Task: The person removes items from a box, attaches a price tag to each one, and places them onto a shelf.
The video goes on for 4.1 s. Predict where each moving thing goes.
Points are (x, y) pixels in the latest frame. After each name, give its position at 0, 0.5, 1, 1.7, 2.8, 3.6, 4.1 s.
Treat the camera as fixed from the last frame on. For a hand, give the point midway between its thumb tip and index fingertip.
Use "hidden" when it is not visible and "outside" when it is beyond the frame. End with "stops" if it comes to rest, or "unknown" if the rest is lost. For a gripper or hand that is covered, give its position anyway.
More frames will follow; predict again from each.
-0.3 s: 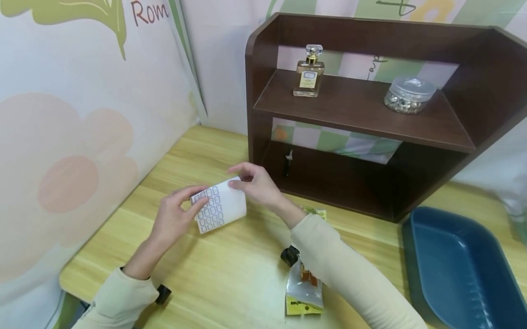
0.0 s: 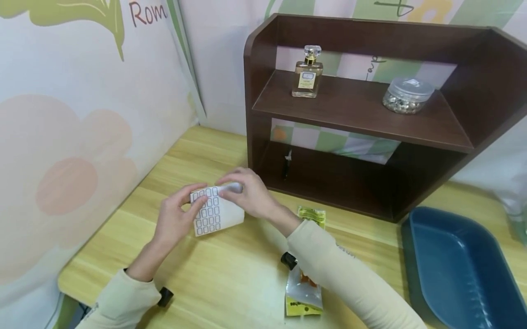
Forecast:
white sheet of blue-bordered labels: (217, 209) (220, 214) (222, 213) (218, 209) (195, 198) (193, 206) (195, 210)
small price tag sticker: hidden hidden hidden (222, 190) (291, 210) (311, 241) (312, 244)
left hand: (218, 193) (220, 195) (220, 194) (212, 189) (184, 188) (183, 198) (187, 208)
right hand: (229, 188) (228, 189) (228, 189) (234, 192) (305, 209) (326, 242) (326, 245)

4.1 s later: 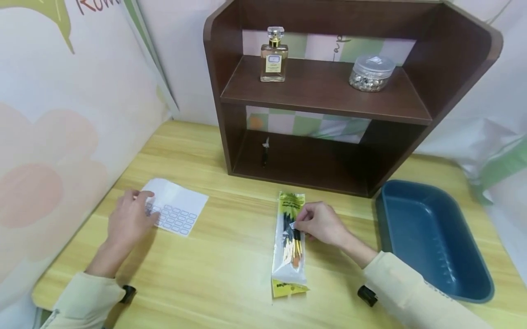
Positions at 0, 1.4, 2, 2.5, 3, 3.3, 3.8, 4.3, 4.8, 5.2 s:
yellow and clear pack of paintbrushes: (290, 245) (290, 245) (290, 245) (290, 245) (297, 241) (298, 241) (301, 238) (297, 230) (312, 210) (327, 184)
left hand: (166, 205) (283, 220) (286, 218) (288, 218) (292, 217) (294, 217) (296, 216) (295, 209) (310, 188) (328, 165)
right hand: (307, 225) (369, 159) (518, 33) (494, 26) (495, 28) (496, 28) stops

